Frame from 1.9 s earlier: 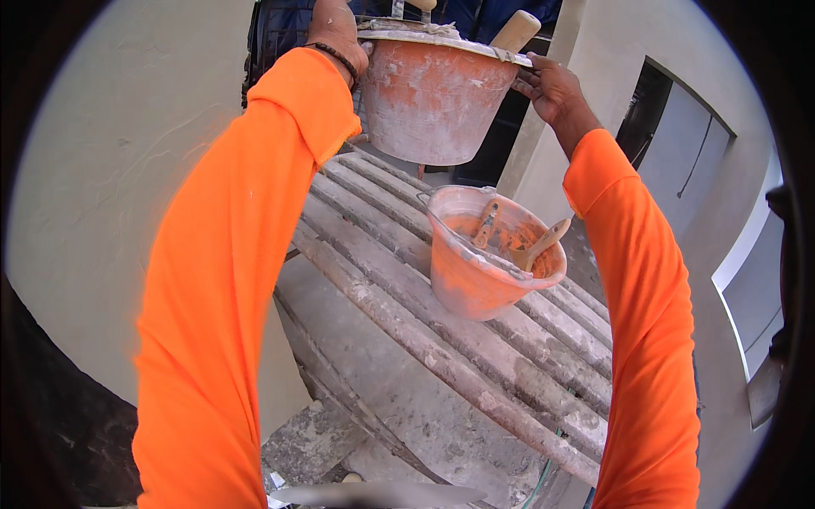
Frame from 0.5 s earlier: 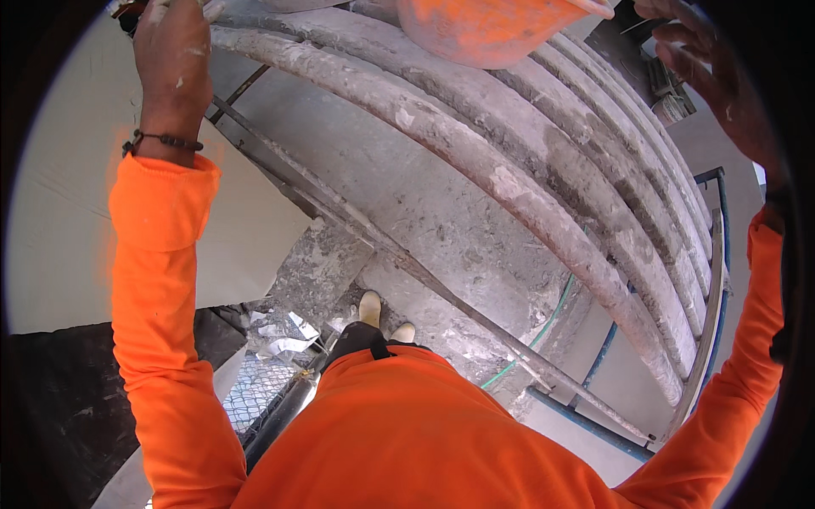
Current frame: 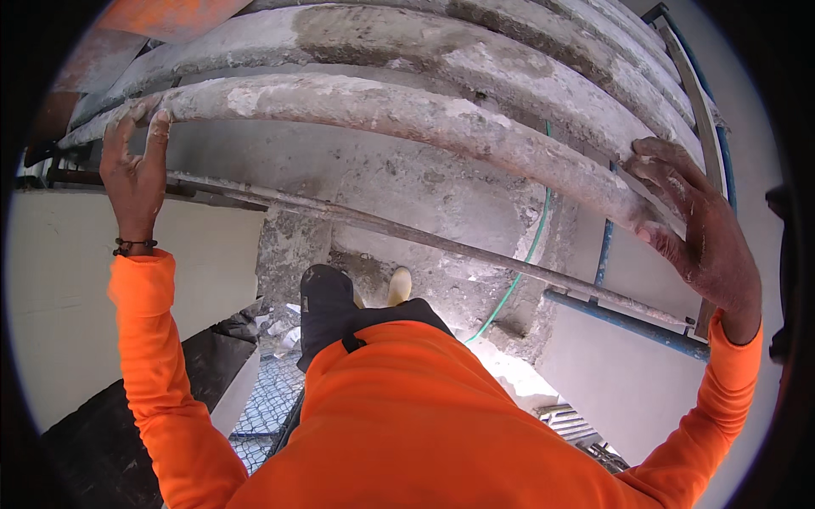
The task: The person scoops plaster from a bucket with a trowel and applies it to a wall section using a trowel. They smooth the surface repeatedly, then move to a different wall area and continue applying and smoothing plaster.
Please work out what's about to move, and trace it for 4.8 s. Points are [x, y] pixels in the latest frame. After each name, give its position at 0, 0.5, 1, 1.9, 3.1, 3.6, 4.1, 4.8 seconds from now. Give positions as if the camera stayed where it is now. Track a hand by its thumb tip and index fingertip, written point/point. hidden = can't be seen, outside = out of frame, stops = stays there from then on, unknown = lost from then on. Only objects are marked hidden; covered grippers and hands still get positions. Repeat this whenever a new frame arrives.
left hand: [162, 116]/[154, 97] [164, 118]/[162, 89] [174, 113]/[166, 91] [227, 87]/[245, 52] [224, 174]/[233, 128] [228, 186]/[239, 138] [245, 165]/[258, 99] [166, 280]/[199, 240]
right hand: [641, 229]/[642, 161] [618, 217]/[631, 172] [653, 157]/[653, 160] [634, 159]/[657, 147] [609, 178]/[631, 171] [610, 183]/[631, 171] [617, 202]/[636, 178] unknown

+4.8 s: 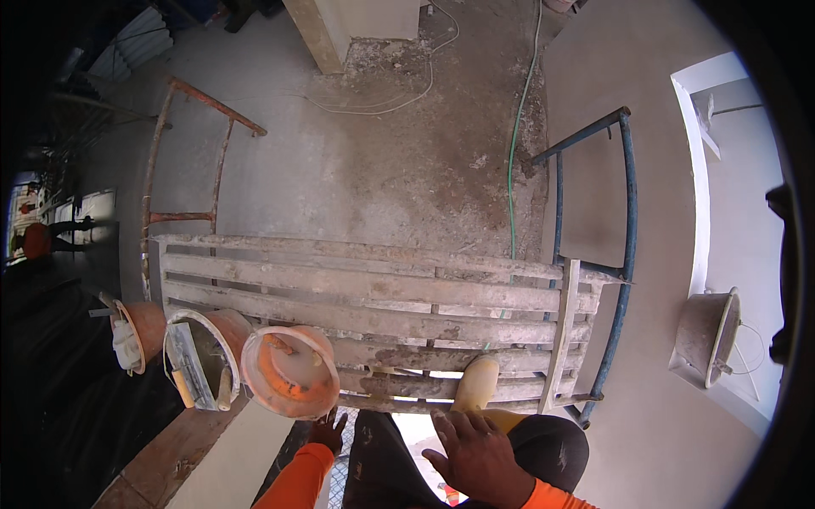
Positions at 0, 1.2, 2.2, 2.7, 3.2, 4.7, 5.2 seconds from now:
left hand: [336, 434]/[338, 416] [282, 488]/[269, 462] outside outside outside outside outside
right hand: [424, 457]/[434, 420] [571, 379]/[577, 356] [638, 165]/[599, 117] [612, 209]/[580, 159] [564, 369]/[569, 260] [373, 305]/[356, 248] [416, 456]/[353, 330]

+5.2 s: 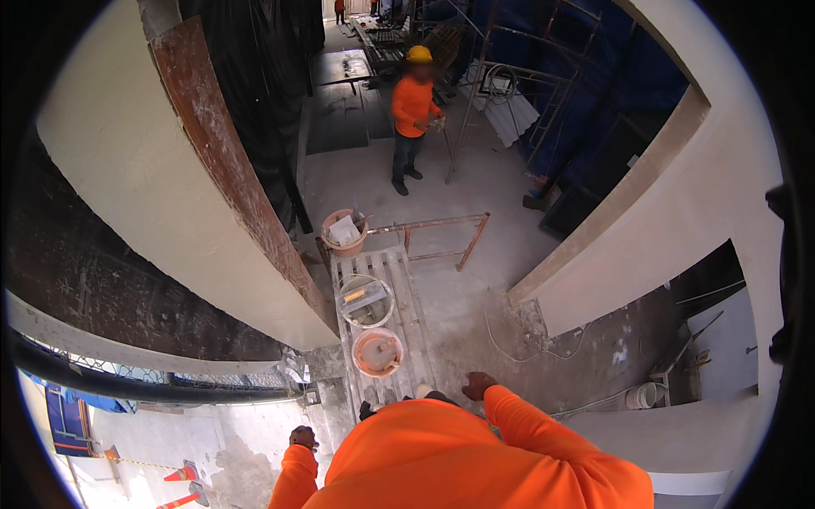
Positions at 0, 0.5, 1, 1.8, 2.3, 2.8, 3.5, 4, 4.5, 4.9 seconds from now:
left hand: [308, 428]/[312, 430] [321, 428]/[321, 432] [332, 440]/[330, 445] [341, 427]/[340, 427] [348, 428]/[349, 433] [358, 433]/[356, 436] [360, 448]/[358, 449] [357, 460]/[359, 463] [331, 436]/[333, 442] [360, 373]/[352, 372]
right hand: [465, 389]/[467, 377] [471, 384]/[475, 375] [486, 375]/[493, 356] [485, 368]/[489, 358] [483, 372]/[487, 362] [496, 372]/[500, 368] [504, 370]/[502, 363] [479, 365]/[480, 360] [418, 358]/[419, 354] [405, 361]/[408, 359]

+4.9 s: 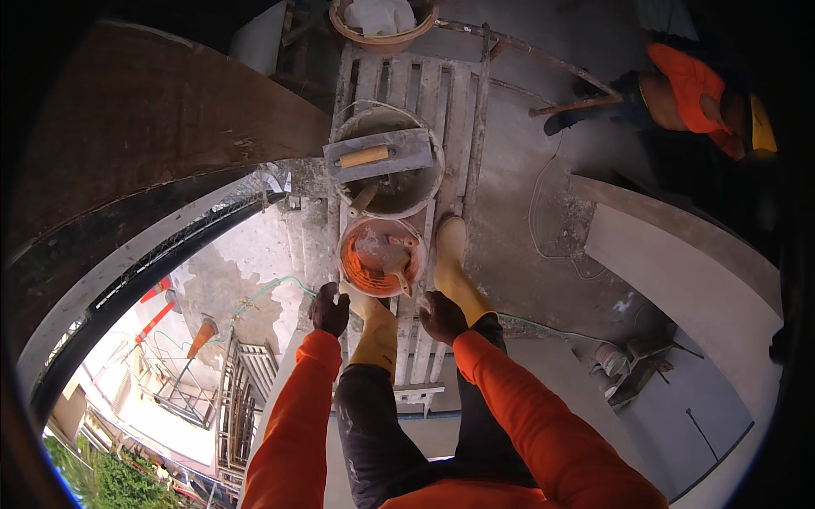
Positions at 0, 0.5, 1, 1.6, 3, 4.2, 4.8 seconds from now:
orange water bucket with brushes: [382, 256] [383, 262] [379, 265] [490, 246] [458, 88] stops
rectangular finishing trowel: [378, 154] [378, 154] [378, 154] [378, 154] [334, 290] [326, 209] [341, 197]
scoop trowel with wooden handle: [371, 191] [371, 191] [371, 191] [371, 191] [385, 184] [381, 154] [379, 124]
left hand: [344, 296]/[330, 283] [337, 249]/[337, 243] [394, 320]/[388, 307] [401, 330]/[388, 309] [331, 294]/[328, 290] [312, 201]/[329, 189] [333, 190]/[346, 182]
right hand: [422, 311]/[427, 300] [461, 314]/[463, 306] [381, 297]/[383, 299] [489, 303]/[495, 305] [353, 206]/[375, 196] [416, 152]/[406, 146] [412, 125]/[408, 118]

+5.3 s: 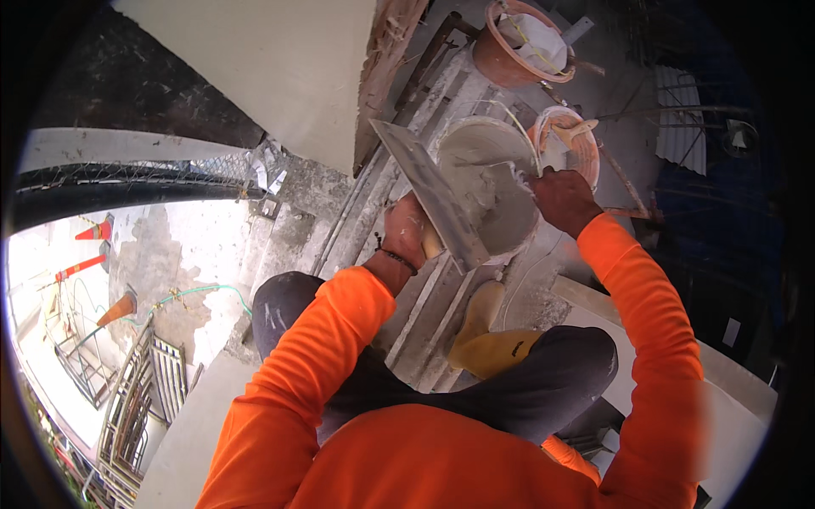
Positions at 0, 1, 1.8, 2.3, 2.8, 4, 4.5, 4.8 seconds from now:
rectangular finishing trowel: [429, 197] [402, 212] [421, 227] [389, 247] [389, 239] [389, 232] [395, 224] [422, 225]
scoop trowel with wooden handle: [520, 178] [509, 201] [485, 201] [494, 198] [497, 197] [485, 210] [487, 212] [522, 221]
left hand: [424, 187]/[441, 190] [381, 196]/[400, 187] [395, 244]/[406, 217] [366, 228]/[391, 218] [358, 221]/[391, 222] [367, 222]/[393, 226] [367, 210]/[393, 208] [394, 218]/[420, 216]
right hand: [542, 195]/[534, 181] [533, 224]/[534, 216] [505, 219]/[509, 205] [510, 220]/[516, 206] [510, 220]/[507, 218] [491, 234]/[491, 224] [489, 235]/[497, 220] [518, 267]/[523, 250]

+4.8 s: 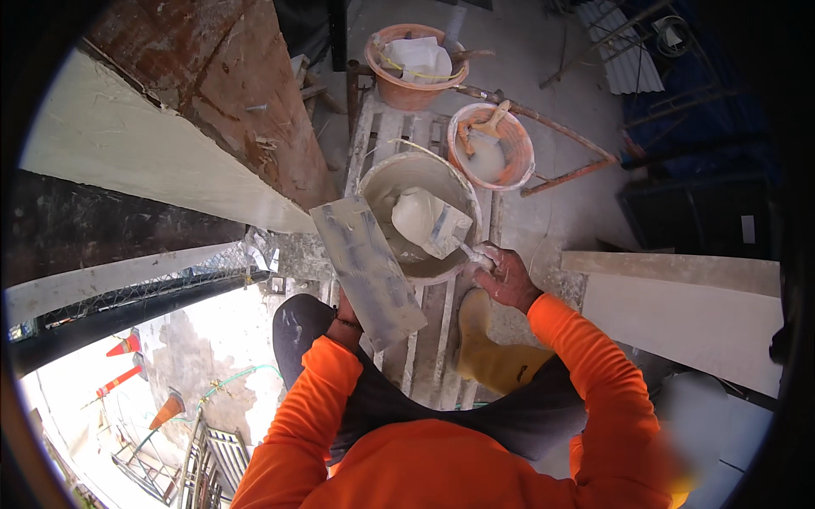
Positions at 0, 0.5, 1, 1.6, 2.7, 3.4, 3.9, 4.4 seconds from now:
rectangular finishing trowel: [368, 271] [387, 266] [388, 295] [145, 319] [60, 101] hidden hidden hidden
scoop trowel with wooden handle: [451, 234] [454, 247] [429, 233] [432, 242] stops
left hand: [354, 270]/[376, 260] [382, 272]/[403, 265] [357, 285]/[378, 270] [151, 356]/[138, 286] unknown
right hand: [470, 274]/[472, 255] [465, 285]/[468, 268] [453, 267]/[451, 243] [655, 325]/[656, 302] [674, 341]/[667, 305] [648, 277]/[636, 245] [648, 247]/[636, 215] [683, 301]/[675, 273]

